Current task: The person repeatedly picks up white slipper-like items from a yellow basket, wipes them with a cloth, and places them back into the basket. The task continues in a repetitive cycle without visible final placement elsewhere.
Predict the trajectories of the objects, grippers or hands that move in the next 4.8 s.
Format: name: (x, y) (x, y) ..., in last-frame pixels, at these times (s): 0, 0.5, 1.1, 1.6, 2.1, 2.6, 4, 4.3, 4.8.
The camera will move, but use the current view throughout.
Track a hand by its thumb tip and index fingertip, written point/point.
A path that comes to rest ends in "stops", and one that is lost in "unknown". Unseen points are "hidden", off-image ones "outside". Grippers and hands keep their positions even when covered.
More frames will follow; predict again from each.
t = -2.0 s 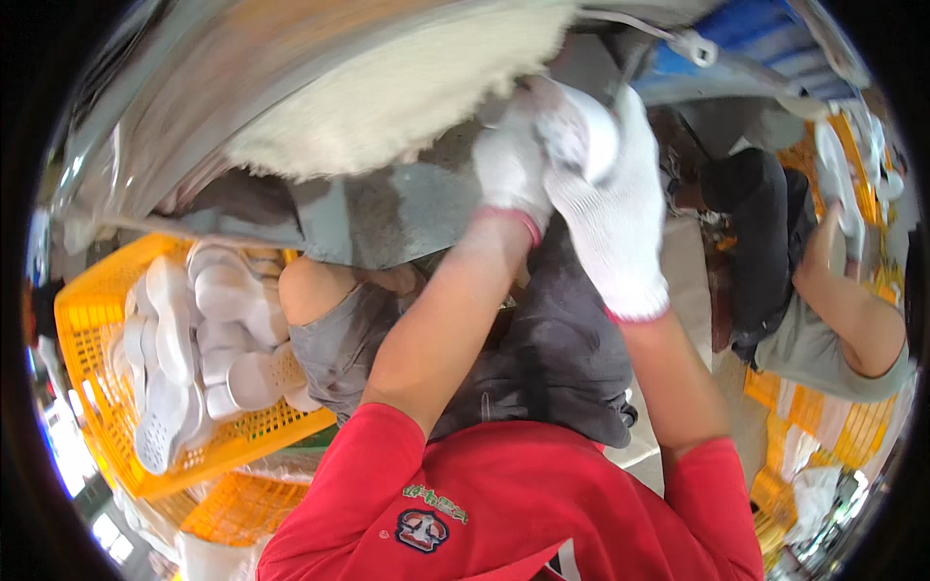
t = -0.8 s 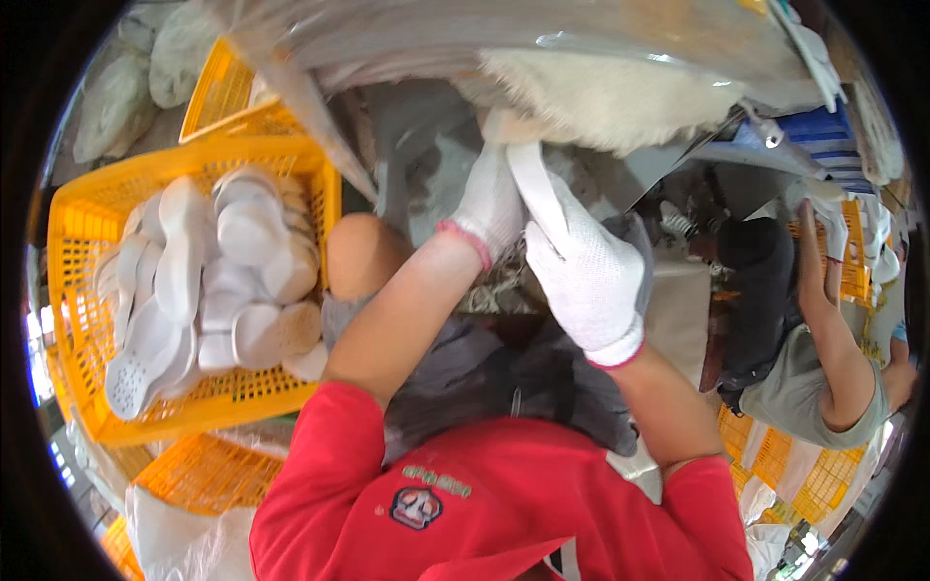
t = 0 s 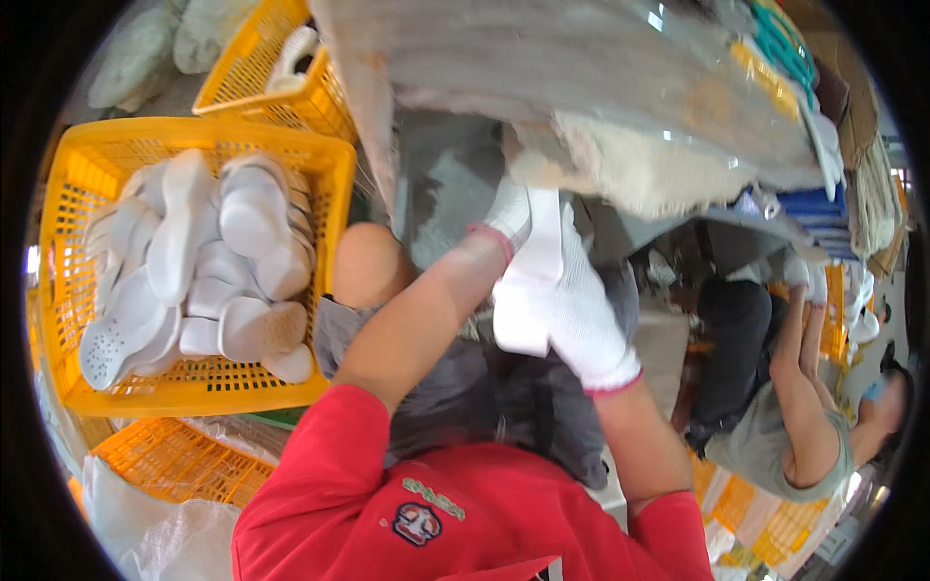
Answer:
white perforated shoe sole: (535, 261) (540, 241) (535, 212) (560, 234) (592, 276) hidden hidden hidden hidden
white perforated shoe sole: (262, 328) (262, 328) (262, 328) (262, 328) (262, 328) (293, 358) (642, 213) (558, 205) (586, 249)
left hand: (542, 144)/(557, 140) (506, 144)/(547, 173) (520, 177)/(551, 172) (526, 171)/(522, 166) (523, 225)/(518, 231) (362, 362)/(375, 346) (611, 190)/(600, 182) (566, 199)/(533, 186) (564, 186)/(594, 201)
right hand: (516, 275)/(508, 231) (507, 293)/(554, 249) (518, 238)/(529, 201) (552, 303)/(559, 254) (641, 351)/(643, 326) (577, 390)/(591, 337) (641, 241)/(694, 209) (615, 201)/(641, 187) (584, 312)/(581, 275)

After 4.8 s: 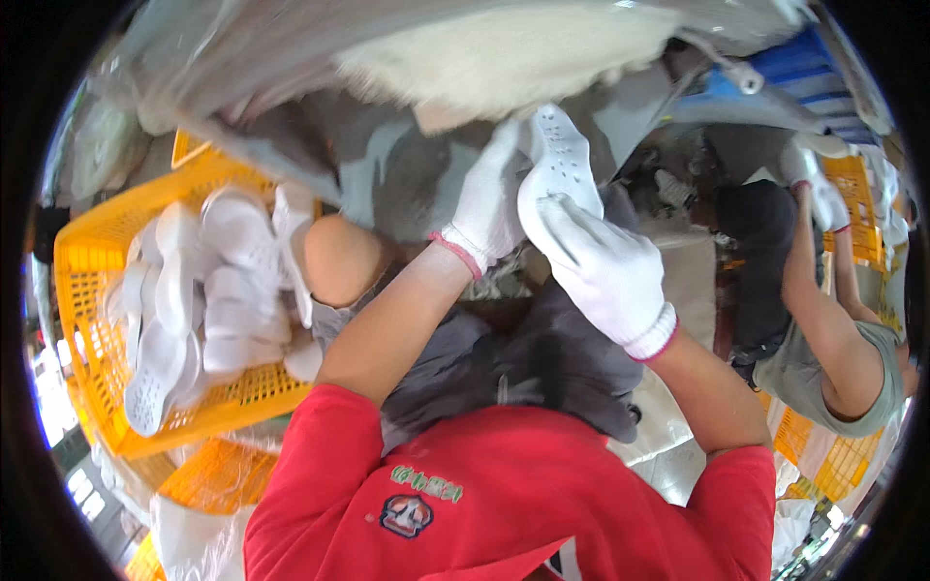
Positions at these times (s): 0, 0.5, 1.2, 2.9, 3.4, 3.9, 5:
white perforated shoe sole: (558, 182) (508, 168) (515, 208) (541, 218) hidden hidden hidden
white perforated shoe sole: (294, 247) (294, 247) (294, 247) (294, 247) (293, 238) (519, 258) (611, 111)
left hand: (507, 122)/(553, 129) (500, 134)/(513, 137) (479, 107)/(509, 103) (495, 134)/(506, 121) (313, 261)/(309, 258) (513, 267)/(502, 253) (572, 92)/(564, 90)
right hand: (557, 250)/(536, 210) (489, 181)/(483, 135) (478, 260)/(494, 186) (568, 278)/(563, 248) (659, 344)/(665, 323) (595, 295)/(588, 256) (606, 138)/(665, 91)

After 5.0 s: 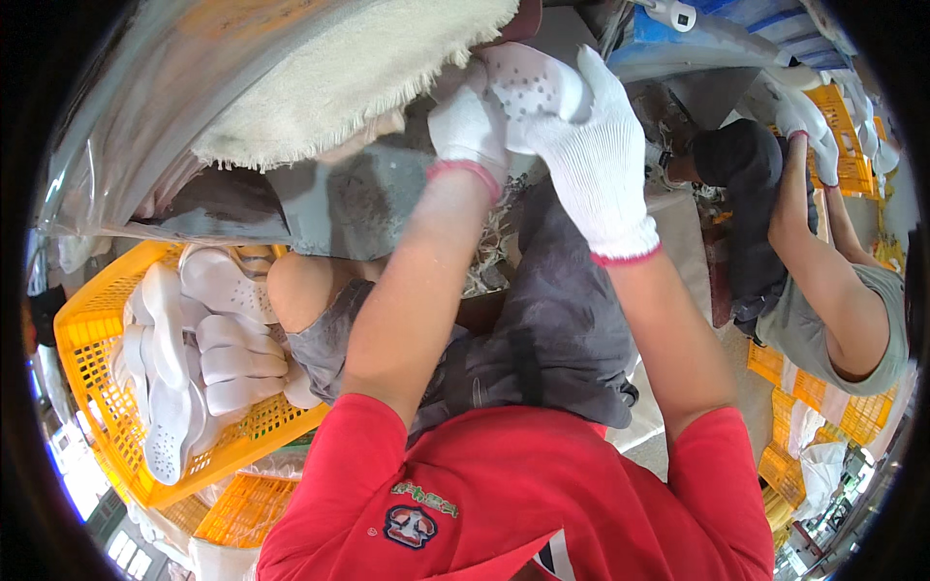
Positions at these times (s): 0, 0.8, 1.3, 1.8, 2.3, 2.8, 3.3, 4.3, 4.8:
white perforated shoe sole: (535, 87) (437, 198) (418, 157) (407, 153) (424, 170) (412, 164) (400, 240) (408, 163) (416, 236)
left hand: (500, 75)/(495, 74) (399, 126)/(470, 117) (417, 128)/(436, 109) (436, 136)/(427, 130) (406, 142)/(437, 138) (380, 141)/(421, 118) (339, 105)/(399, 99) (378, 140)/(414, 131) (369, 152)/(412, 130)
right hand: (531, 118)/(590, 52) (487, 245)/(447, 207) (422, 178)/(408, 144) (396, 180)/(395, 160) (407, 208)/(412, 153) (409, 195)/(399, 150) (385, 273)/(393, 201) (386, 201)/(385, 176) (380, 214)/(372, 172)

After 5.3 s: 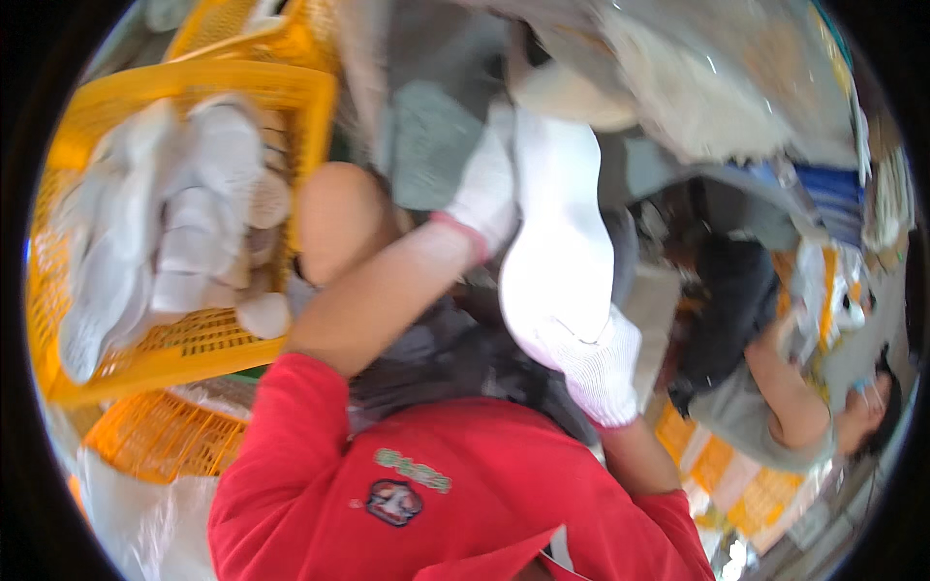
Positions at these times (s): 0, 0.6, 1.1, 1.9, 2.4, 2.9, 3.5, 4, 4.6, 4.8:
white perforated shoe sole: (557, 225) (676, 315) hidden hidden hidden hidden hidden hidden hidden hidden
white perforated shoe sole: (232, 157) (232, 157) (275, 178) (225, 268) (296, 295) (416, 354) (658, 232) (597, 209) (557, 165) (624, 206)
white perforated shoe sole: hidden hidden hidden hidden (271, 218) (249, 219) stops
left hand: (506, 111)/(542, 113) (375, 130)/(363, 124) (263, 218)/(274, 207) (281, 294)/(253, 236) (275, 306)/(278, 288) (426, 321)/(434, 234) (612, 147)/(612, 142) (596, 155)/(593, 150) (570, 144)/(534, 126) (629, 133)/(601, 141)
right hand: (535, 318)/(541, 275) (636, 330)/(647, 309) (592, 310)/(601, 271) (271, 283)/(248, 256) (281, 183)/(275, 158) (484, 329)/(471, 267) (663, 283)/(687, 254) (618, 167)/(615, 146) (622, 136)/(642, 125) (618, 207)/(646, 157)

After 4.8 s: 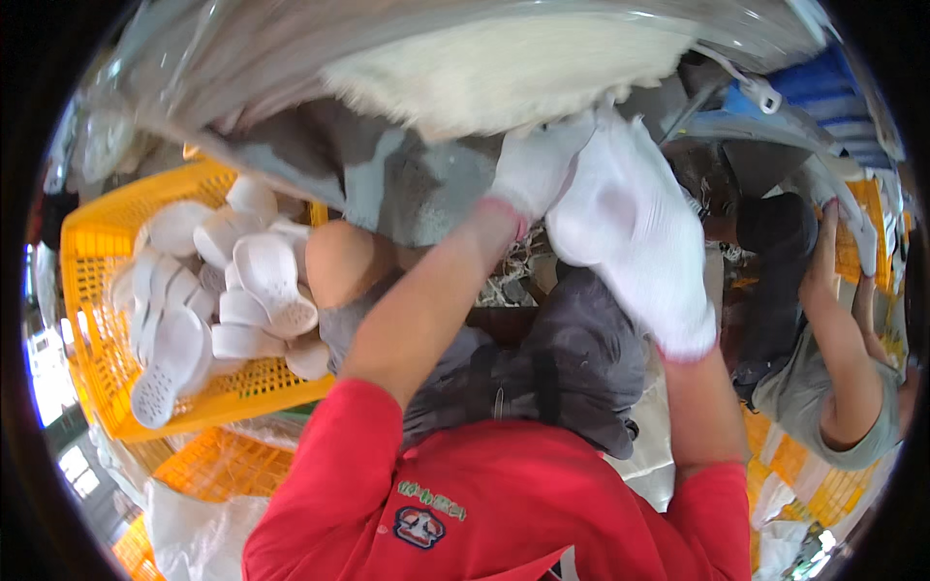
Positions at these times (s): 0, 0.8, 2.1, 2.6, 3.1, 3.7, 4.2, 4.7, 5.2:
white perforated shoe sole: (599, 196) (508, 154) (517, 234) (507, 173) (549, 213) hidden hidden hidden hidden
white perforated shoe sole: (273, 282) (273, 282) (273, 282) (273, 282) (273, 282) (403, 328) (639, 233) (572, 198) (529, 154)
left hand: (584, 117)/(571, 135) (493, 141)/(494, 131) (452, 129)/(501, 117) (484, 119)/(501, 111) (486, 125)/(507, 141) (401, 338)/(397, 307) (596, 167)/(593, 156) (552, 146)/(554, 147) (515, 160)/(523, 150)
right hand: (578, 200)/(594, 137) (493, 176)/(486, 154) (468, 204)/(483, 157) (487, 252)/(490, 203) (615, 318)/(610, 285) (601, 357)/(607, 301) (635, 294)/(663, 254) (582, 138)/(601, 121) (581, 101)/(609, 87)

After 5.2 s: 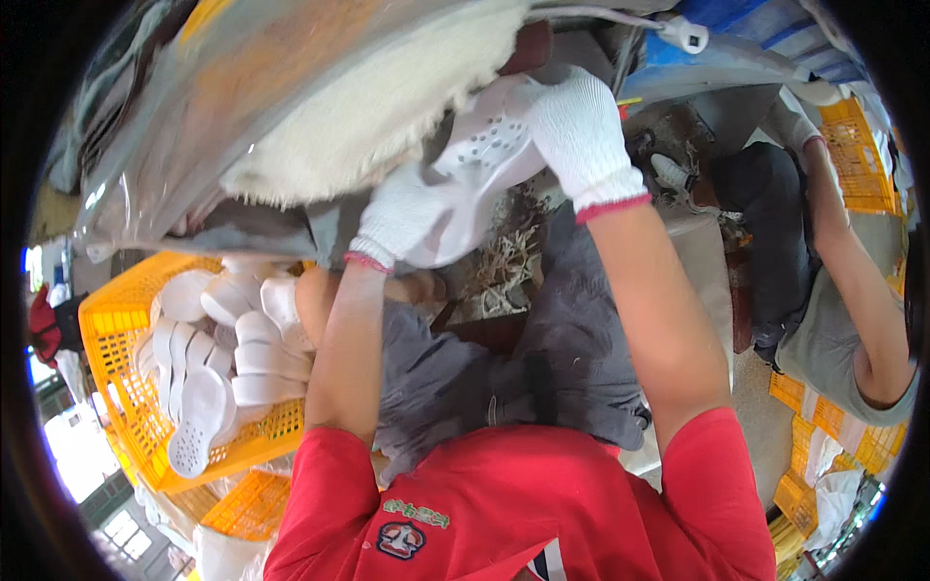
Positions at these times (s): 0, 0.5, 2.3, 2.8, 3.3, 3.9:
white perforated shoe sole: (477, 167) (484, 206) (484, 241) (512, 249) (517, 227) hidden
white perforated shoe sole: (285, 309) (285, 309) (285, 309) (285, 309) (285, 309) (292, 336)
left hand: (466, 176)/(474, 163) (433, 148)/(500, 138) (421, 154)/(471, 131) (444, 166)/(466, 151) (443, 135)/(471, 123) (279, 312)/(278, 292)
right hand: (506, 103)/(538, 79) (501, 257)/(467, 219) (430, 275)/(421, 200) (541, 281)/(528, 245) (569, 272)/(564, 239) (609, 322)/(609, 277)

